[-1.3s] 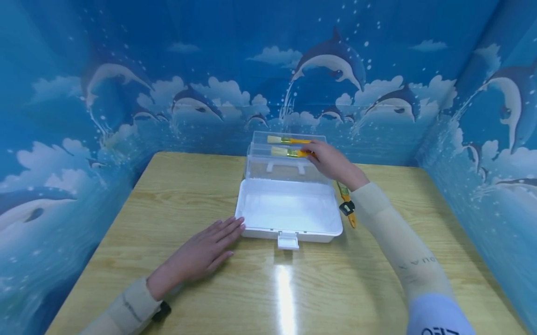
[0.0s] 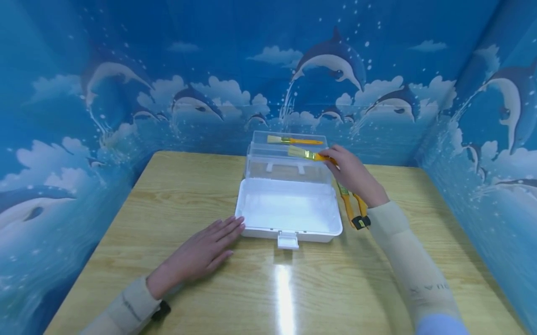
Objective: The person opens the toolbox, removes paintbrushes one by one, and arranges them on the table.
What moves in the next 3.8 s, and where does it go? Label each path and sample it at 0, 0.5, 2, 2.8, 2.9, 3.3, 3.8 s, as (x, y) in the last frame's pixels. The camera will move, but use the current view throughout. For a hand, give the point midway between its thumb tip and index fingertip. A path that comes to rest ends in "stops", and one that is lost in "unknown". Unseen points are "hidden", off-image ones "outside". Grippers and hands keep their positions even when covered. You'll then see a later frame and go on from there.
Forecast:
orange-handled paintbrush: (314, 156) (319, 160) (345, 172) (352, 176) (353, 176) (356, 179) (360, 182)
right hand: (320, 161) (326, 164) (351, 176) (356, 179) (357, 180) (360, 183) (364, 185)

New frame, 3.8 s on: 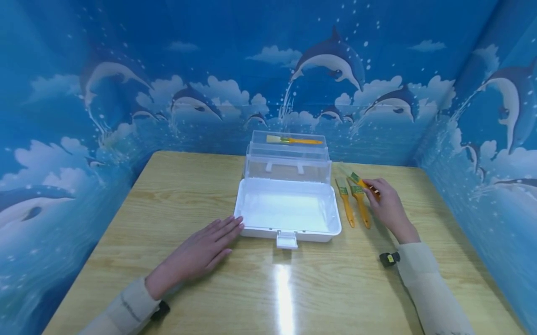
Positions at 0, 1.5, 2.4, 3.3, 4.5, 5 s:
orange-handled paintbrush: (359, 181) (376, 189) (384, 188) (383, 194) (376, 197) (377, 199)
right hand: (363, 185) (379, 192) (387, 193) (386, 197) (377, 203) (377, 204)

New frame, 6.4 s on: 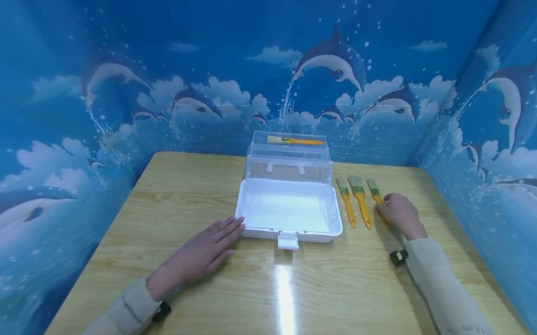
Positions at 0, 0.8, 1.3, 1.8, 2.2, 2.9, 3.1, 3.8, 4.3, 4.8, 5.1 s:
right hand: (382, 204) (375, 206) (354, 204) (324, 199) (312, 183) (302, 154) (302, 149) (302, 143) (297, 143) stops

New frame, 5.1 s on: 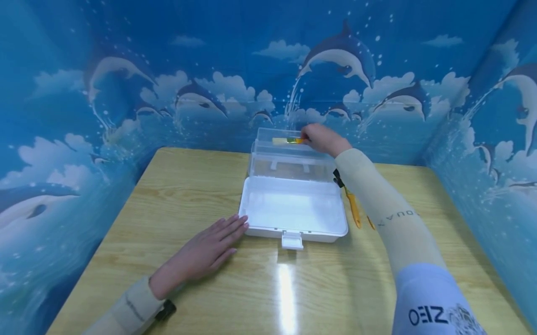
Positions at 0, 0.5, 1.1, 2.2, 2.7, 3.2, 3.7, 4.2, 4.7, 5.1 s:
orange-handled paintbrush: (300, 140) (299, 138) (301, 134) (306, 134) (309, 136) (312, 140) (320, 145) (329, 148) (337, 154) (347, 158)
right hand: (300, 142) (300, 140) (301, 137) (307, 137) (311, 140) (315, 144) (322, 149) (334, 153) (342, 157) (352, 162)

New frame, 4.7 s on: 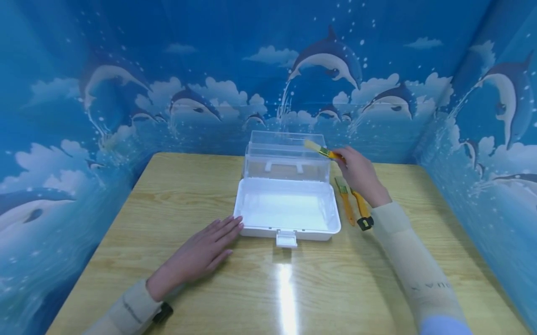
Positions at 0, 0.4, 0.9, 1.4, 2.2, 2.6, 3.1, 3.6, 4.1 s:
orange-handled paintbrush: (328, 154) (338, 157) (345, 160) (353, 165) (369, 176) (375, 181) (381, 183) (386, 184) (391, 188)
right hand: (333, 157) (343, 161) (352, 164) (361, 169) (373, 182) (379, 185) (383, 188) (389, 189) (392, 193)

